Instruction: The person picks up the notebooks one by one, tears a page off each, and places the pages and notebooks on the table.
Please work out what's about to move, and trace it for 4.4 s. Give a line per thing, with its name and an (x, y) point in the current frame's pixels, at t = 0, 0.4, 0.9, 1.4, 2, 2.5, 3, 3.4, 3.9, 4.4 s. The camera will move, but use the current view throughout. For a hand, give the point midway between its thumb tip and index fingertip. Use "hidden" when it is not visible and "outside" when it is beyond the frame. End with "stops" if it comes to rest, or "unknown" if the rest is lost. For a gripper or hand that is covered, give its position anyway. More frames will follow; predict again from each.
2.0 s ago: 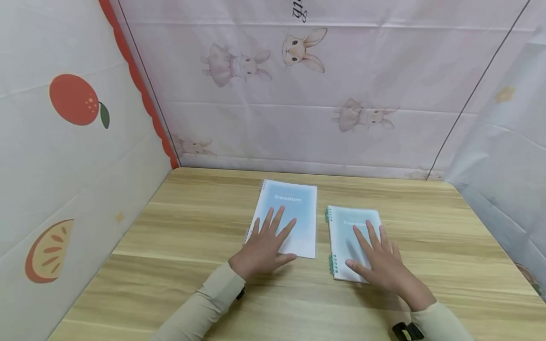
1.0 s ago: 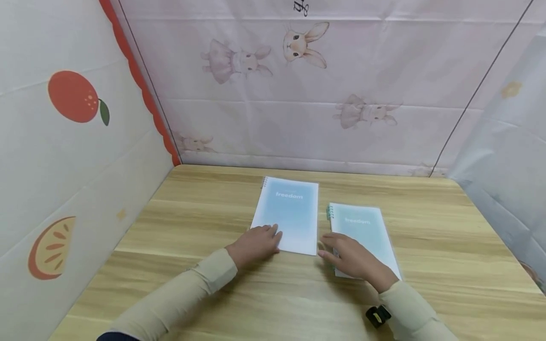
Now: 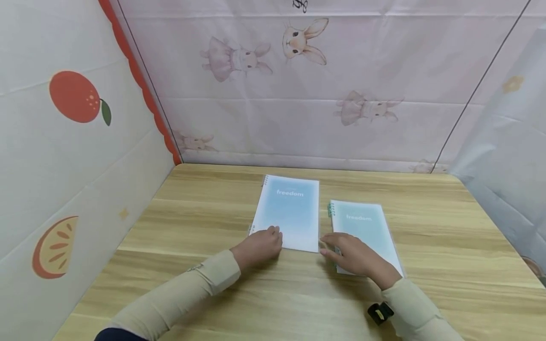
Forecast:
large blue spiral notebook: (287, 212) (287, 212) (289, 223) (272, 223) (277, 228) (277, 229) (279, 229) stops
large lined white page: hidden hidden hidden (239, 207) (247, 228) stops
left hand: (272, 237) (272, 239) (255, 234) (228, 242) (216, 262) (228, 212) (237, 204) (237, 207) stops

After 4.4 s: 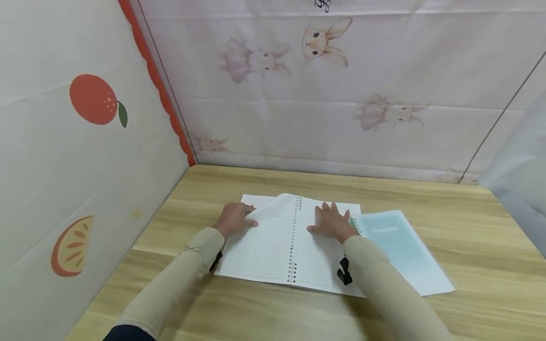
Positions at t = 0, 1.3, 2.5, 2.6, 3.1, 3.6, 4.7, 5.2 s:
large lined white page: (260, 239) (259, 232) stops
left hand: (253, 215) (230, 194) (241, 198) (242, 198) (241, 198) (242, 197) (232, 251) (230, 251)

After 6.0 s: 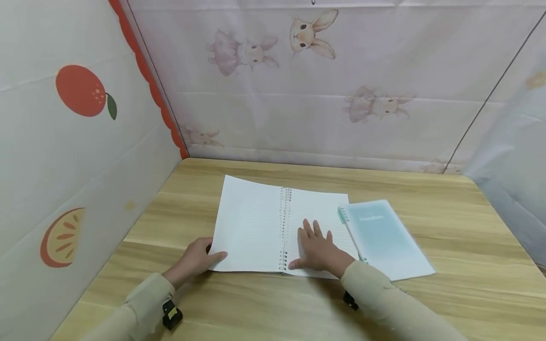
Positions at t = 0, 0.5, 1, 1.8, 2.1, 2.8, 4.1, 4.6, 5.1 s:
large lined white page: (249, 225) (248, 226) (248, 228) (201, 219) (191, 216) stops
left hand: (222, 248) (221, 248) (219, 247) (169, 236) (154, 233) (158, 235) (394, 270) (396, 272) (424, 261)

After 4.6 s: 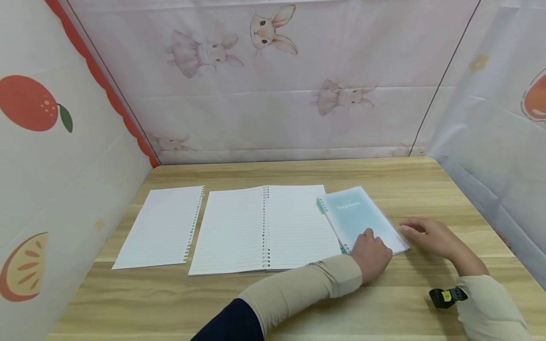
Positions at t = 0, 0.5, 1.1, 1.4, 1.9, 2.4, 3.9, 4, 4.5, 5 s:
small teal spiral notebook: (361, 221) (363, 223) (378, 233) (377, 233) (359, 232) (354, 233) (362, 244) (362, 244) hidden hidden
left hand: (375, 254) (398, 240) (387, 239) (368, 240) (337, 225) (320, 230) (339, 232) (346, 228) unknown
right hand: (395, 226) (414, 222) (398, 254) (398, 254) (398, 254) (399, 253) (402, 228) (402, 217) (401, 210) (395, 214)

